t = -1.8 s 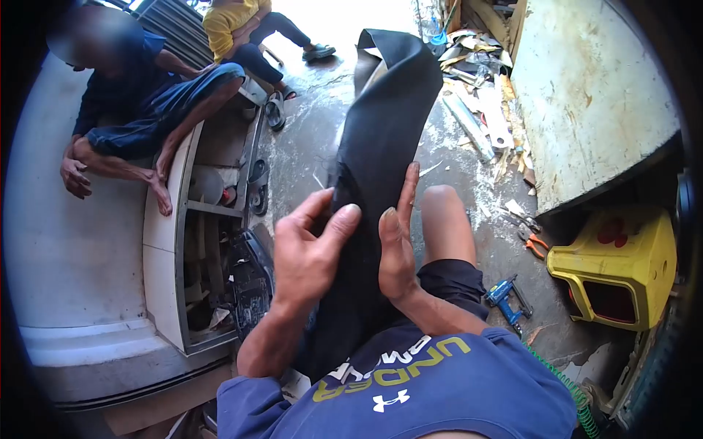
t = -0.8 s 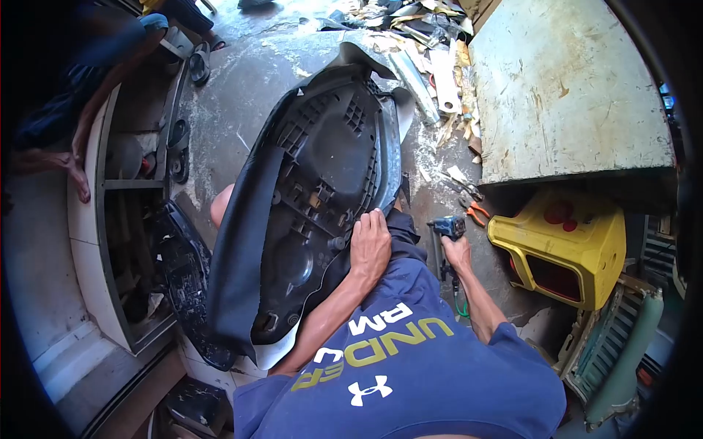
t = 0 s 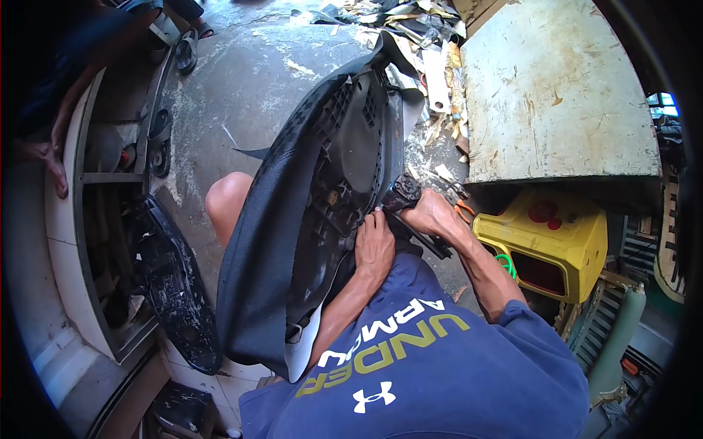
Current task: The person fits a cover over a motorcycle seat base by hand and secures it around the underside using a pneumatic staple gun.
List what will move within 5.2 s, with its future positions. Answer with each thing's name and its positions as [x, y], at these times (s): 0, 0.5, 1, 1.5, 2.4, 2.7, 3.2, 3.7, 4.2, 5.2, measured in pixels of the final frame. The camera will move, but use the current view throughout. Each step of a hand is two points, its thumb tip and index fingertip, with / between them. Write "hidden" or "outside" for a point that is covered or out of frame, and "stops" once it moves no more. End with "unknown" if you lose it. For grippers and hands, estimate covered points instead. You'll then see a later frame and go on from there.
motorcycle seat with black cover: [313, 214] [311, 215] [315, 221] [315, 227] [316, 226] [313, 227] [314, 194] [316, 186] [317, 186] [304, 198]
blue pneumatic staple gun: [404, 199] [402, 205] [405, 202] [397, 205] [387, 214] [389, 214] [433, 247] [431, 263] stops
dark-bladed metal scissors: [444, 183] [444, 183] [444, 183] [444, 183] [444, 183] [444, 183] [444, 183] [439, 184] [434, 185] [395, 199]
left hand: [382, 228]/[377, 208] [385, 240]/[376, 218] [388, 246]/[379, 223] [384, 255]/[376, 232] [387, 261]/[375, 236] [387, 260]/[376, 237] [373, 237]/[369, 221] stops
right hand: [400, 208]/[415, 212] [395, 217]/[408, 217] [403, 213]/[412, 210] [398, 218]/[407, 212] [393, 227]/[406, 226] [399, 222]/[408, 220] [442, 232]/[442, 225] [447, 174]/[447, 166] [430, 174]/[427, 171] [393, 195]/[397, 199]

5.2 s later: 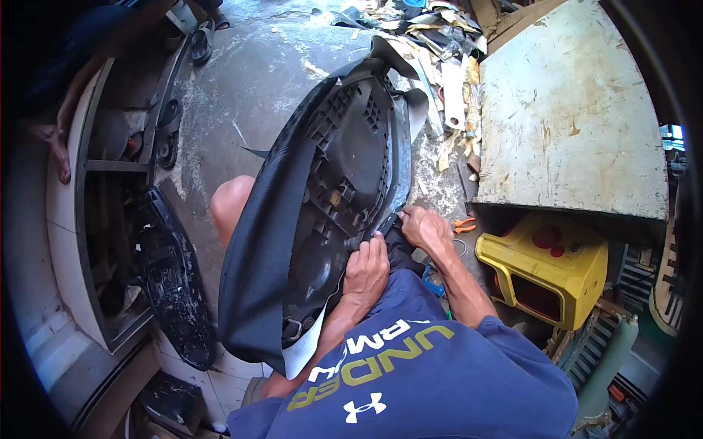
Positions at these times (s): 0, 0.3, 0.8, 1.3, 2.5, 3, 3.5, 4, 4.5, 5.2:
motorcycle seat with black cover: [313, 209] [315, 206] [317, 208] [315, 207] [322, 192] [401, 255] [365, 291] [372, 278] [386, 282] [379, 271]
dark-bladed metal scissors: [404, 217] [402, 221] [402, 222] [399, 222] [422, 199] [422, 203] [423, 206] stops
left hand: [378, 251]/[376, 234] [377, 250]/[375, 233] [378, 252]/[375, 233] [380, 251]/[378, 234] [375, 242]/[376, 226] [255, 355]/[241, 317] [327, 248]/[308, 209] [370, 230]/[364, 224] [400, 247]/[379, 246] [391, 213]/[378, 222]
right hand: [402, 213]/[406, 216] [398, 210]/[400, 222] [403, 203]/[405, 223] [402, 216]/[407, 220] [415, 193]/[418, 189] [505, 167]/[480, 147] [463, 206]/[451, 182] [438, 230]/[440, 227] [416, 242]/[420, 244] [396, 211]/[403, 221]

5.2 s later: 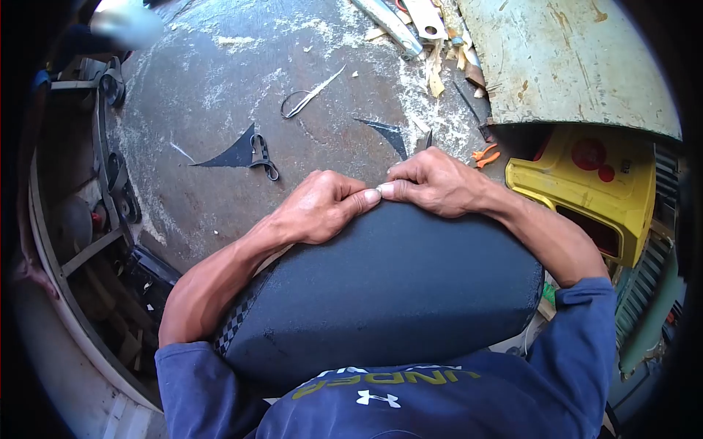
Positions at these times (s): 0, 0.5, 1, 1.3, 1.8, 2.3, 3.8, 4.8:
motorcycle seat with black cover: [384, 291] [376, 300] [393, 321] [429, 275] [383, 266] [337, 282] [283, 260] [281, 269]
blue pneumatic staple gun: [468, 245] [468, 245] [468, 245] [468, 245] [468, 245] [468, 245] [447, 190] [411, 167]
left hand: [377, 197]/[365, 212] [381, 217]/[375, 241] [368, 269]/[370, 286] [336, 261]/[343, 280] [282, 246]/[300, 269] [366, 358]/[362, 375] [389, 211]/[382, 217] [384, 212]/[380, 220]
right hand: [385, 193]/[402, 200] [383, 218]/[392, 230] [401, 252]/[408, 251] [268, 398]/[253, 324] [573, 298]/[580, 282] [380, 298]/[365, 273] [453, 214]/[451, 197] [416, 192]/[428, 175]

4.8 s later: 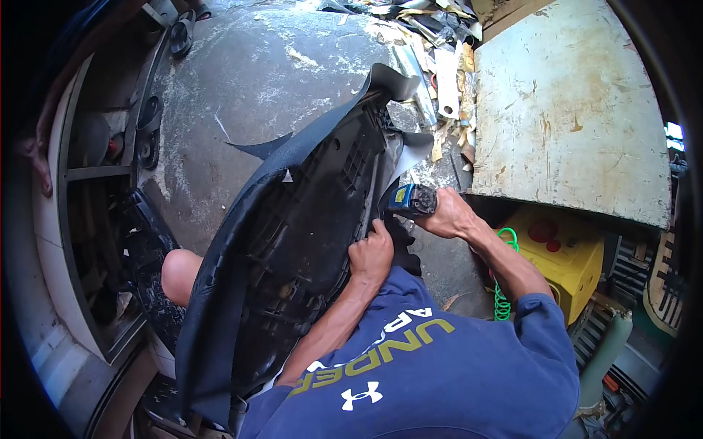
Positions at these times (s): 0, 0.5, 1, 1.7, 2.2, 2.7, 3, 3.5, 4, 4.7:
motorcycle seat with black cover: [291, 247] [291, 245] [290, 237] [307, 217] [305, 227] [360, 262] [389, 240] [429, 281] [351, 228] [337, 222]
blue pneumatic staple gun: [410, 201] [410, 190] [413, 181] [431, 248] [464, 285] stops
left hand: [380, 227]/[376, 232] [380, 229]/[376, 229] [379, 228]/[375, 228] [380, 252]/[371, 239] [397, 268]/[393, 258] [396, 258]/[377, 235] [412, 253]/[409, 242] [444, 254]/[385, 278] [322, 152]/[336, 167] [254, 169]/[291, 177]
right hand: [409, 217]/[417, 210] [412, 207]/[422, 202] [419, 193]/[424, 189] [427, 252]/[437, 242] [422, 196]/[415, 175] [427, 249]/[410, 220] [430, 250]/[428, 229] [423, 230]/[412, 216] [439, 135]/[439, 105] [416, 134]/[426, 99]

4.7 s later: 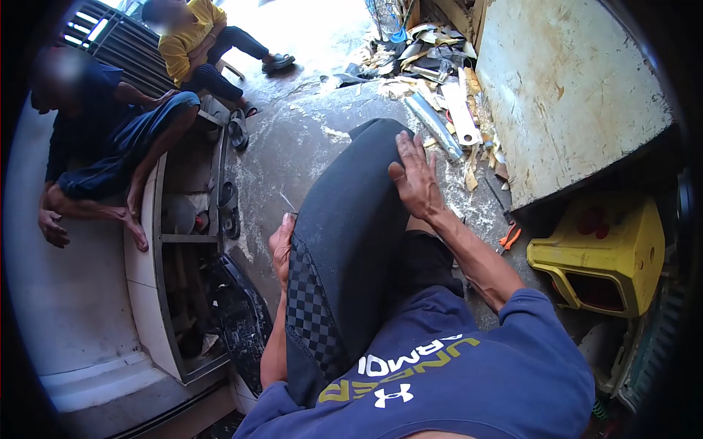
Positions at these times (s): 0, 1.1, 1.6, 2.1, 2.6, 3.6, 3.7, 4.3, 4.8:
motorcycle seat with black cover: [346, 247] [339, 255] [352, 271] [320, 274] [330, 286] stops
blue pneumatic staple gun: [482, 290] [482, 290] [482, 290] [488, 280] [453, 249] [404, 255] [423, 241] [446, 234] [404, 222]
left hand: [283, 218]/[306, 220] [274, 251]/[289, 243] [339, 216]/[361, 241] [402, 268]/[390, 278] [397, 279]/[392, 279] [393, 280]/[389, 278] [394, 275]/[390, 274] [408, 255]/[399, 262] [407, 262]/[398, 265]
right hand: [390, 169]/[403, 140] [301, 379]/[277, 332] [389, 273]/[373, 245] [486, 295]/[492, 278] [456, 265]/[456, 261] [424, 264]/[434, 258] [437, 255]/[445, 251] [454, 250]/[457, 246] [417, 234]/[428, 221]

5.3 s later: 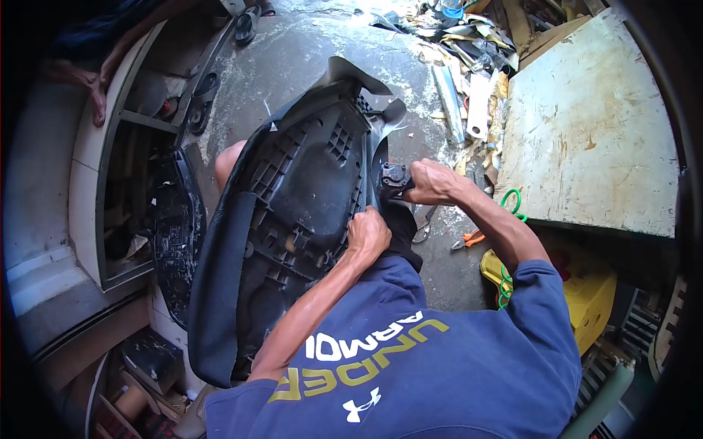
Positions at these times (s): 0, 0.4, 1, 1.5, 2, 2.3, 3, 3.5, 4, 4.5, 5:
motorcycle seat with black cover: [286, 219] [287, 221] [291, 217] [289, 218] [287, 222] [282, 228] [284, 227] [292, 224] [302, 219] [350, 182] [354, 164]
blue pneumatic staple gun: [397, 180] [400, 186] [401, 193] [409, 192] [395, 201] [392, 198] [385, 210] [454, 221] [468, 266] stops
left hand: [379, 219]/[371, 218] [381, 218]/[372, 220] [379, 219]/[372, 218] [380, 217]/[370, 221] [372, 222]/[368, 218] [366, 238]/[363, 227] [365, 249]/[367, 236] [377, 252]/[369, 239] [385, 238]/[378, 235] [427, 226]/[421, 214] [414, 257]/[442, 223]
right hand: [410, 191]/[427, 184] [410, 201]/[423, 195] [409, 209]/[429, 203] [415, 210]/[428, 207] [406, 219]/[421, 214] [408, 211]/[419, 207] [399, 223]/[417, 218] [447, 227]/[452, 225] [427, 220]/[430, 214] [419, 166]/[384, 155] [407, 164]/[371, 153]

